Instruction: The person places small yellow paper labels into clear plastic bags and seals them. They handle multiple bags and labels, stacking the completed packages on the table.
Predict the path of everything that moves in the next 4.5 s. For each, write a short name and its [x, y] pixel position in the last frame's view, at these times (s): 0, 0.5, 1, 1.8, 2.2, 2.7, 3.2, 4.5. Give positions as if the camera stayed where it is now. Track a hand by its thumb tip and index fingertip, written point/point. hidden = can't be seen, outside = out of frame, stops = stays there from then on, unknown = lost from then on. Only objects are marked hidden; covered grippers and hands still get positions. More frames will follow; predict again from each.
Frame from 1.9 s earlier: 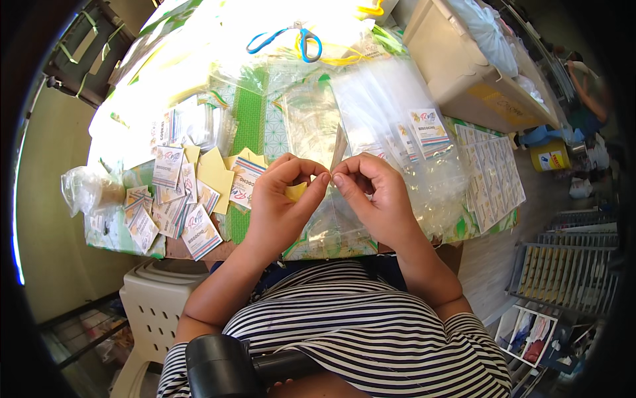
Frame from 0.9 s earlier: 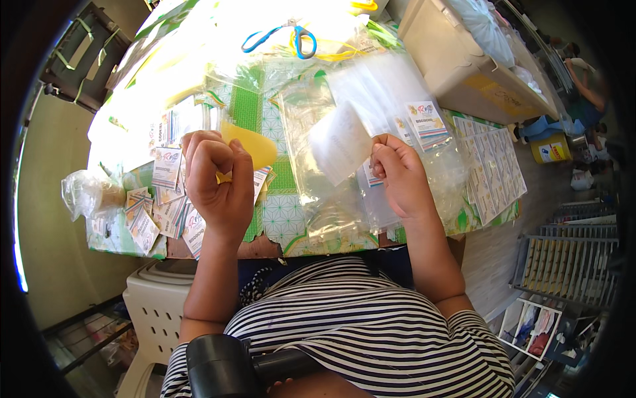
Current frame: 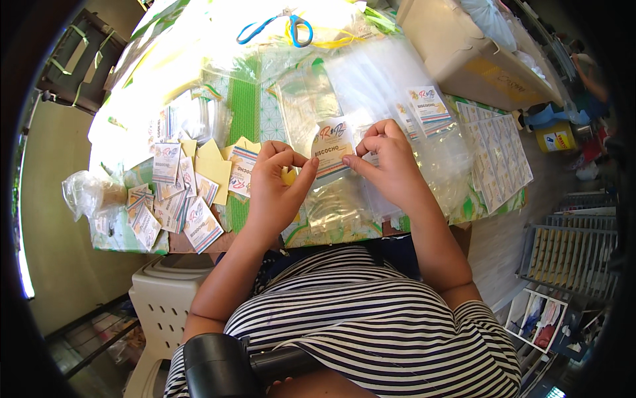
printed Biscocho sticker label: [332, 146] [325, 159] [324, 160] [383, 83] [429, 108] stops
printed Biscocho sticker label: [242, 171] [242, 171] [242, 171] [255, 190] [262, 195] [277, 222] [293, 136] [315, 191]
clear plastic bag: [320, 149] [320, 149] [320, 149] [388, 102] [423, 124] stops
yellow sticker backing paper: [289, 176] hidden hidden hidden hidden hidden [289, 224] [270, 210]
yellow sticker backing paper: hidden hidden hidden hidden hidden hidden [296, 133] [317, 187]
left hand: [316, 165]/[307, 166] [311, 174]/[302, 175] [311, 175]/[300, 148] [272, 203]/[257, 179] [270, 206]/[251, 177] [282, 251]/[278, 226] [284, 170]/[268, 168] [298, 185]/[297, 181]
right hand: [346, 161]/[360, 156] [343, 174]/[355, 167] [338, 202]/[343, 166] [468, 112]/[462, 98] [461, 151]/[456, 144] [433, 154]/[437, 143] [334, 161]/[329, 152] [353, 166]/[346, 158]

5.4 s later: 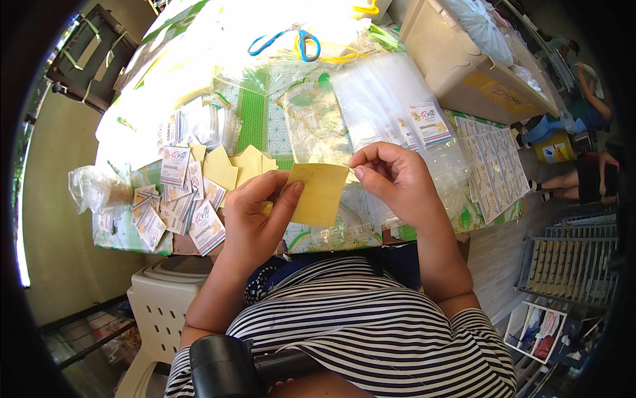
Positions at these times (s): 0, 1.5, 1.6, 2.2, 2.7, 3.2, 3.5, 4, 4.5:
printed Biscocho sticker label: [317, 194] [349, 152] [352, 151] [356, 154] [360, 155] [345, 153] [332, 149] [330, 174] [327, 174]
yellow sticker backing paper: [317, 194] [345, 151] [348, 151] [335, 183] [251, 172] [297, 183] [281, 176] hidden hidden
left hand: [299, 188]/[297, 184] [325, 182]/[324, 181] [327, 182]/[326, 181] [339, 215]/[336, 213] [260, 149]/[256, 144] [328, 171]/[323, 166] [315, 162]/[308, 160] [316, 182]/[306, 181] [313, 187]/[307, 164]
right hand: [357, 172]/[351, 168] [336, 190]/[338, 178] [336, 188]/[339, 177] [342, 172]/[346, 174] [371, 152]/[365, 155] [357, 151]/[348, 155] [352, 150]/[356, 144] [343, 182]/[352, 181] [338, 187]/[343, 160]

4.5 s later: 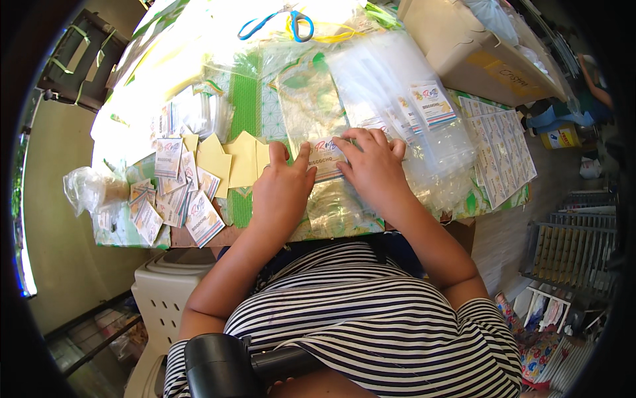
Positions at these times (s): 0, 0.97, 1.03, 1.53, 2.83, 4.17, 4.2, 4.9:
printed Biscocho sticker label: [325, 158] [428, 75] [423, 101] [432, 101] stops
printed Biscocho sticker label: [242, 159] [249, 166] [250, 164] [251, 189] [309, 170] [312, 196] stops
clear plastic bag: [317, 139] [426, 105] [419, 116] stops
yellow sticker backing paper: [242, 159] [249, 166] [250, 164] [251, 189] [309, 170] [312, 196] stops
left hand: [311, 172]/[304, 148] [267, 192]/[254, 168] [266, 192]/[253, 168] [287, 228]/[258, 188] [303, 177]/[308, 169] [303, 198]/[298, 198] stops
right hand: [337, 171]/[341, 143] [485, 120]/[478, 108] [467, 130]/[459, 120] [442, 159]/[460, 137] [333, 161]/[328, 149] [343, 174]/[341, 164] stops

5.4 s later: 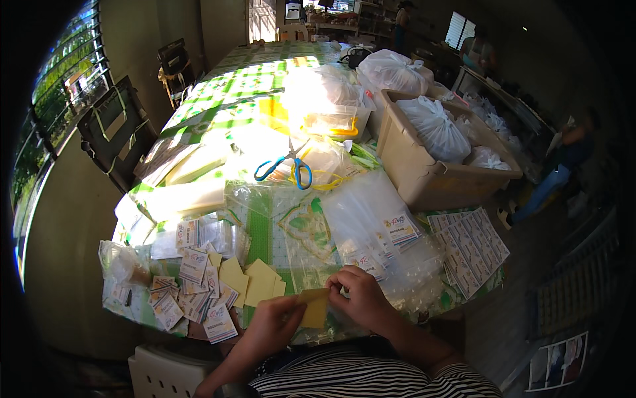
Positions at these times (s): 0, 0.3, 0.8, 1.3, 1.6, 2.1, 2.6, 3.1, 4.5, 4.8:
printed Biscocho sticker label: [313, 307] [311, 310] [310, 311] [310, 311] [311, 311] [311, 313] [302, 306] [318, 289] [322, 281] [323, 276]
yellow sticker backing paper: [313, 307] [311, 310] [310, 311] [310, 311] [311, 311] [311, 313] [302, 306] [318, 289] [322, 281] [323, 276]
left hand: [304, 309]/[300, 308] [301, 308]/[298, 308] [301, 309]/[301, 307] [299, 308]/[300, 306] [300, 309]/[301, 307] [301, 311]/[301, 309] [295, 304]/[293, 291] [317, 305]/[311, 296] [316, 301]/[314, 299] [316, 302]/[316, 294]
right hand: [329, 294]/[330, 288] [331, 296]/[329, 289] [333, 299]/[333, 292] [332, 300]/[332, 294] [333, 301]/[333, 294] [333, 302]/[332, 295] [330, 308]/[331, 304] [320, 301]/[319, 297] [319, 299]/[320, 292] [321, 297]/[322, 290]

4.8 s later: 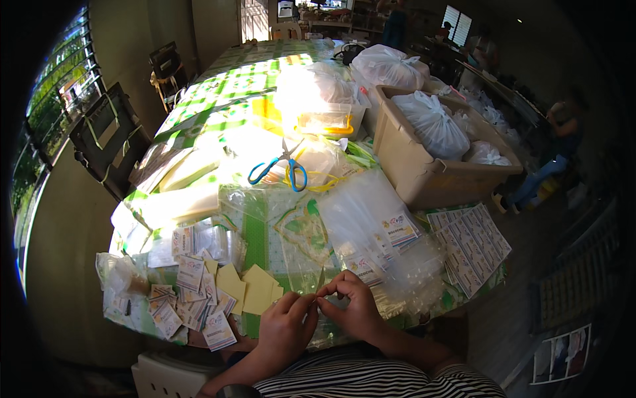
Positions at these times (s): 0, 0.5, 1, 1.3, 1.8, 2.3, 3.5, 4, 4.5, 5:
printed Biscocho sticker label: [321, 281] [306, 297] [307, 303] [307, 302] [317, 286] [322, 293] [314, 291] [314, 296] [318, 299] [312, 300]
yellow sticker backing paper: [321, 281] [306, 297] [307, 303] [307, 302] [317, 286] [322, 293] [314, 291] [314, 296] [318, 299] [312, 300]
left hand: [314, 308]/[314, 299] [306, 300]/[291, 267] [297, 295]/[288, 291] [294, 291]/[290, 284] [321, 309]/[317, 301] [319, 306]/[316, 302] [302, 292]/[287, 260] [297, 296]/[293, 292] [299, 298]/[296, 294] [294, 298]/[291, 294]
right hand: [319, 302]/[320, 295] [325, 305]/[325, 301] [333, 300]/[333, 294] [332, 301]/[333, 297] [323, 301]/[322, 299] [324, 303]/[323, 298] [339, 298]/[339, 291] stops

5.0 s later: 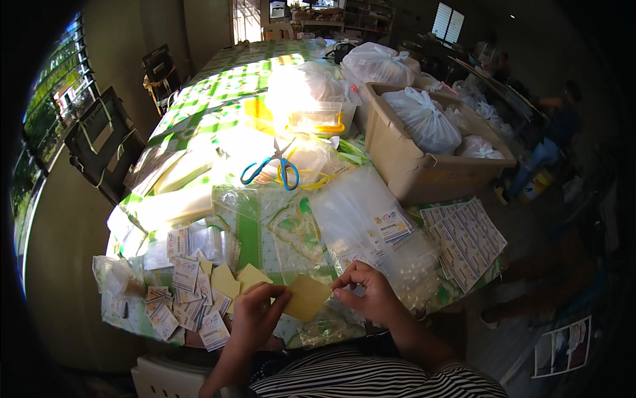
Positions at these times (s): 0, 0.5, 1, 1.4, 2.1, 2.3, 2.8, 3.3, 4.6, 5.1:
printed Biscocho sticker label: [306, 298] [307, 298] [315, 281] [318, 281] [316, 296] [307, 295] [333, 277] [320, 279] [312, 291] [312, 291]
yellow sticker backing paper: [306, 298] [307, 298] [315, 281] [318, 281] [313, 298] [284, 295] [242, 288] hidden hidden hidden
left hand: [288, 296]/[285, 292] [288, 297]/[286, 292] [318, 305]/[311, 299] [320, 303]/[316, 301] [316, 316]/[314, 312] [276, 288]/[272, 295] [226, 266]/[214, 258] [310, 298]/[306, 293] [298, 298]/[291, 299] [299, 299]/[293, 286]
right hand: [337, 294]/[336, 290] [335, 298]/[335, 294] [328, 299]/[327, 293] [321, 304]/[321, 298] [323, 292]/[325, 290] [326, 292]/[326, 292] [340, 283]/[337, 283] [325, 282]/[315, 283] [327, 297]/[334, 296] [328, 297]/[326, 287]

